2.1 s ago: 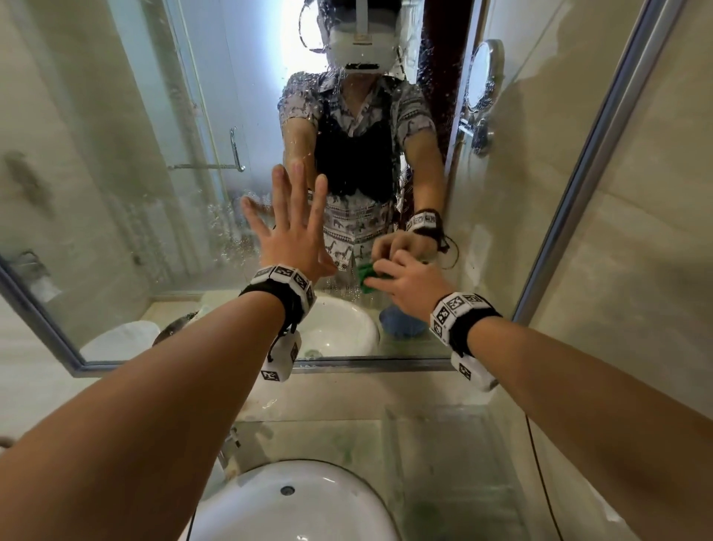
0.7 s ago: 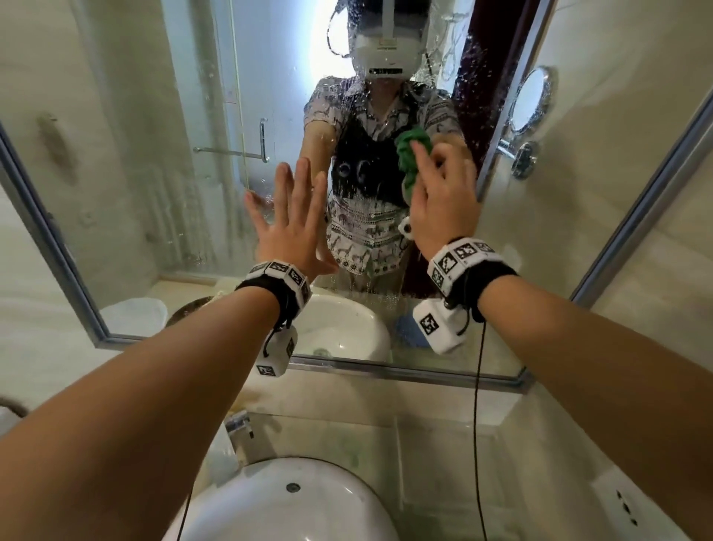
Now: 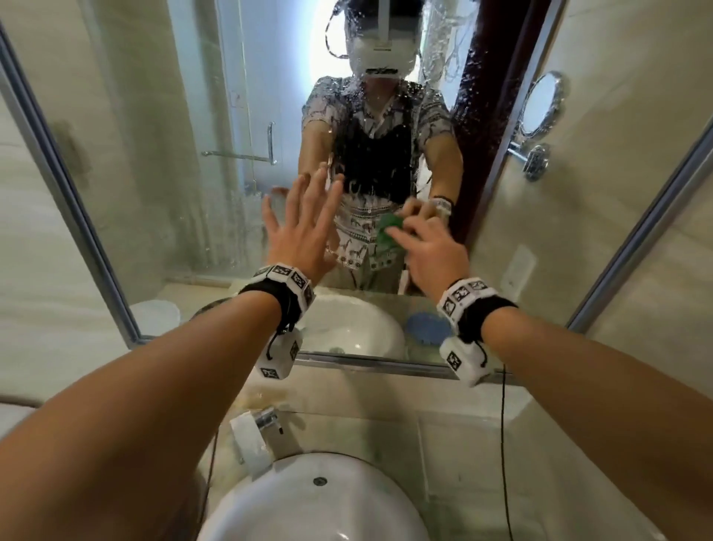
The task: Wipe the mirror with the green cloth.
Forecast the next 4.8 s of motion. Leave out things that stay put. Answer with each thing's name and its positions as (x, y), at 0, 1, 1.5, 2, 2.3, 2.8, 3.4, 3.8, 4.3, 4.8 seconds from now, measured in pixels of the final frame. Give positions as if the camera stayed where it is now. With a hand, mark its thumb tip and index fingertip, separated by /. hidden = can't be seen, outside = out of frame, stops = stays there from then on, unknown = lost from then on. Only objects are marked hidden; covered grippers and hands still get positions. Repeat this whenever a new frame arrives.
green cloth: (389, 229) (359, 168) (310, 248) (337, 163) (287, 177) (272, 221) (236, 232) (243, 209) (201, 180) (192, 185)
left hand: (338, 258)/(333, 183) (308, 270)/(273, 179) (306, 265)/(274, 180) (244, 246)/(216, 171) (234, 261)/(195, 173) (238, 265)/(197, 175) (237, 264)/(194, 175) (207, 247)/(190, 175) (159, 251)/(119, 157) (157, 249)/(120, 157)
right hand: (411, 251)/(391, 231) (378, 190)/(363, 163) (331, 269)/(312, 253) (349, 183)/(339, 152) (302, 200)/(288, 174) (291, 243)/(273, 223) (255, 254)/(240, 234) (271, 234)/(244, 206) (216, 204)/(203, 178) (206, 208)/(193, 182)

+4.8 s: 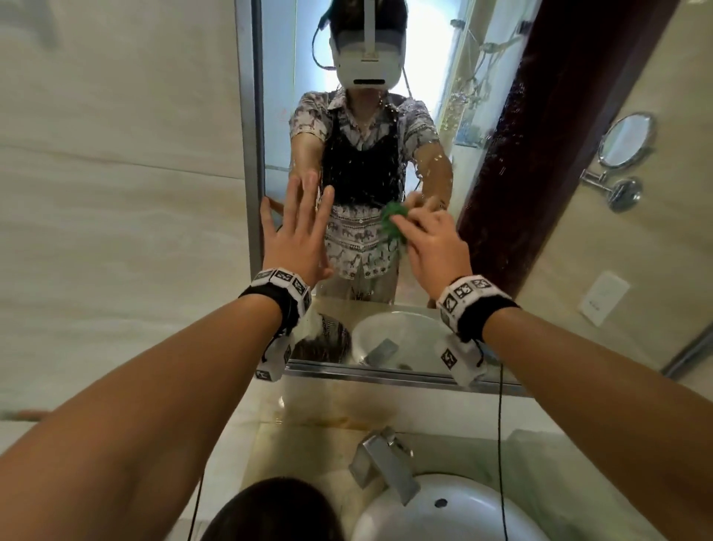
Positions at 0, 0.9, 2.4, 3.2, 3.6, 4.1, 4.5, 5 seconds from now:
green cloth: (393, 220) (337, 236) (321, 278) (631, 455) outside outside outside (665, 347)
left hand: (333, 278)/(323, 191) (254, 263)/(259, 180) (263, 267)/(262, 195) (493, 442)/(467, 384) (613, 458)/(585, 396) (629, 402)/(614, 349) (607, 370)/(589, 313) (603, 363)/(564, 308)
right hand: (406, 242)/(394, 217) (355, 255)/(341, 232) (331, 294)/(318, 279) (635, 463)/(632, 430) outside outside outside/(712, 360) (671, 361)/(664, 344)

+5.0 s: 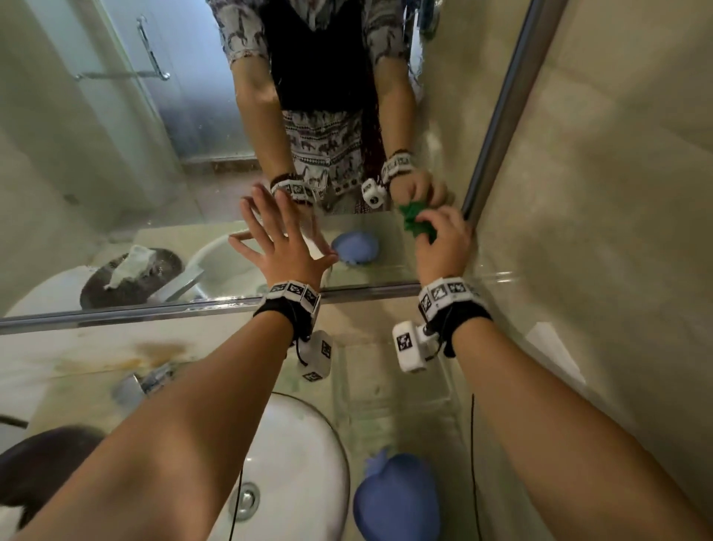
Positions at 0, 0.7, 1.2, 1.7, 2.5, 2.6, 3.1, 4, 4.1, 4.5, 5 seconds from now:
green cloth: (420, 223) (383, 216) (371, 184) (330, 266) (293, 267) (299, 273) (252, 188) (205, 206) (203, 236) (216, 267) (150, 223)
left hand: (348, 256)/(273, 197) (348, 258)/(275, 200) (321, 263)/(276, 201) (274, 251)/(177, 219) (277, 252)/(187, 223) (273, 257)/(185, 223) (194, 262)/(109, 211) (200, 264)/(110, 208) (201, 262)/(110, 209) (198, 264)/(106, 210) (102, 251)/(2, 204)
right hand: (427, 238)/(418, 219) (386, 227)/(384, 208) (382, 189)/(377, 166) (345, 278)/(328, 267) (307, 279)/(293, 267) (313, 283)/(298, 276) (264, 205)/(255, 173) (226, 223)/(201, 194) (225, 251)/(203, 232) (234, 279)/(215, 266) (156, 240)/(150, 221)

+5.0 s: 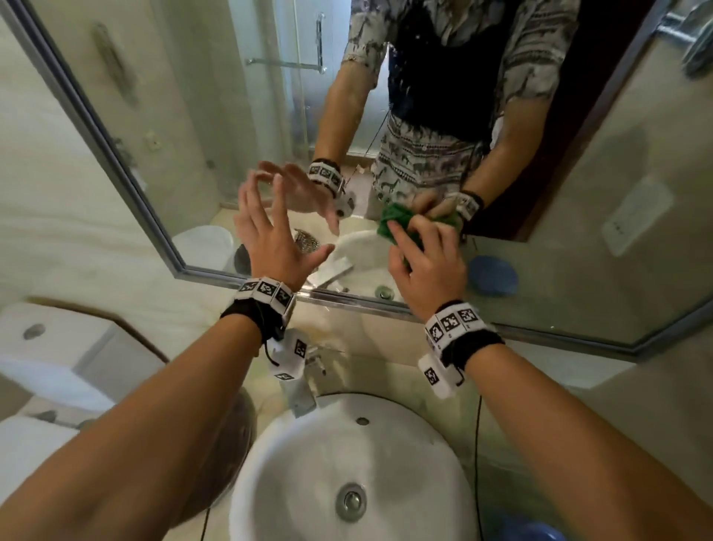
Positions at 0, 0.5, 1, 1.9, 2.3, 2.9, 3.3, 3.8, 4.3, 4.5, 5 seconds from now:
green cloth: (397, 224) (380, 214) (346, 273) (304, 262) (288, 177) (276, 258) (218, 183) (231, 226) (209, 241) (213, 249) (146, 193)
left hand: (337, 238)/(278, 180) (325, 251)/(264, 176) (327, 252)/(265, 176) (260, 234)/(189, 172) (260, 238)/(199, 179) (226, 247)/(195, 181) (159, 237)/(117, 164) (159, 240)/(126, 165) (163, 243)/(114, 166) (163, 239)/(112, 166) (161, 235)/(117, 168)
right hand: (398, 242)/(395, 222) (393, 228)/(383, 203) (355, 294)/(341, 275) (320, 278)/(300, 261) (292, 173)/(297, 162) (291, 275)/(272, 261) (225, 192)/(223, 173) (246, 246)/(229, 224) (227, 255)/(206, 238) (232, 266)/(213, 252) (152, 215)/(145, 195)

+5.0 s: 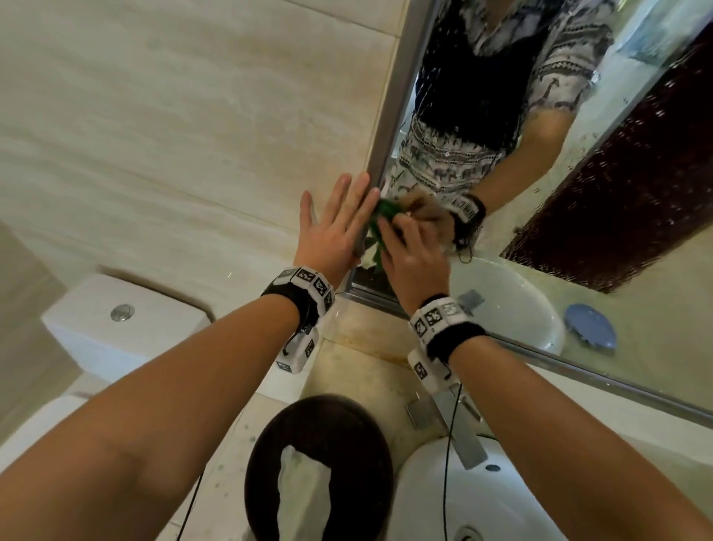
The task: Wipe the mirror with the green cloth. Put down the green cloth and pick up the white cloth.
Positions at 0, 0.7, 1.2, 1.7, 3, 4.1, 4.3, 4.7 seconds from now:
green cloth: (385, 216) (399, 315) (536, 483) outside hidden hidden hidden hidden
white cloth: (303, 494) (303, 494) (303, 494) (303, 494) (303, 494) (301, 492) (299, 487) (347, 458)
left hand: (361, 256)/(368, 185) (363, 296)/(367, 259) (433, 421)/(434, 375) outside/(577, 506) outside (295, 501)/(289, 478) (289, 485)/(295, 487) (348, 425)/(340, 440)
right hand: (384, 241)/(384, 218) (403, 315)/(395, 299) (540, 490)/(537, 458) outside outside outside/(316, 478) (294, 524)/(302, 459) (349, 447)/(351, 456)

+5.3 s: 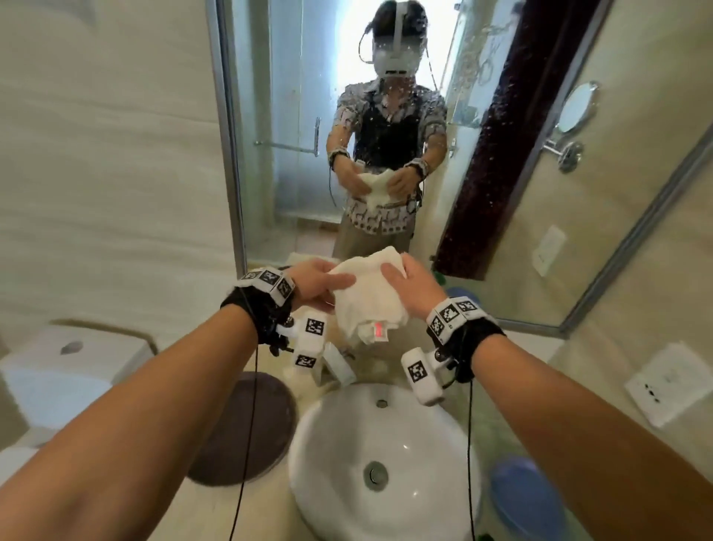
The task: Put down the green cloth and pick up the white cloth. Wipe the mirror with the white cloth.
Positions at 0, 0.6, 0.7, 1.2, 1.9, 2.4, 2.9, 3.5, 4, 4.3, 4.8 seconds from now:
white cloth: (369, 296) (568, 159) (603, 141) (712, 76) outside (609, 165) outside (583, 159) (658, 3) (633, 28) (592, 80)
left hand: (351, 282)/(352, 288) (561, 135)/(546, 154) (615, 83)/(590, 115) (549, 54)/(542, 2) (558, 101)/(515, 13) (572, 101)/(526, 9) (605, 82)/(524, 12) (569, 101)/(524, 8) (569, 99)/(523, 9) (529, 120)/(519, 21) (502, 130)/(497, 28)
right hand: (381, 265)/(385, 270) (531, 187)/(560, 129) (588, 137)/(594, 102) (711, 61)/(700, 70) (670, 72)/(708, 51) (585, 199)/(599, 163) (708, 42)/outside (560, 193)/(562, 161) (620, 14)/outside (597, 42)/(626, 16) (567, 97)/(573, 82)

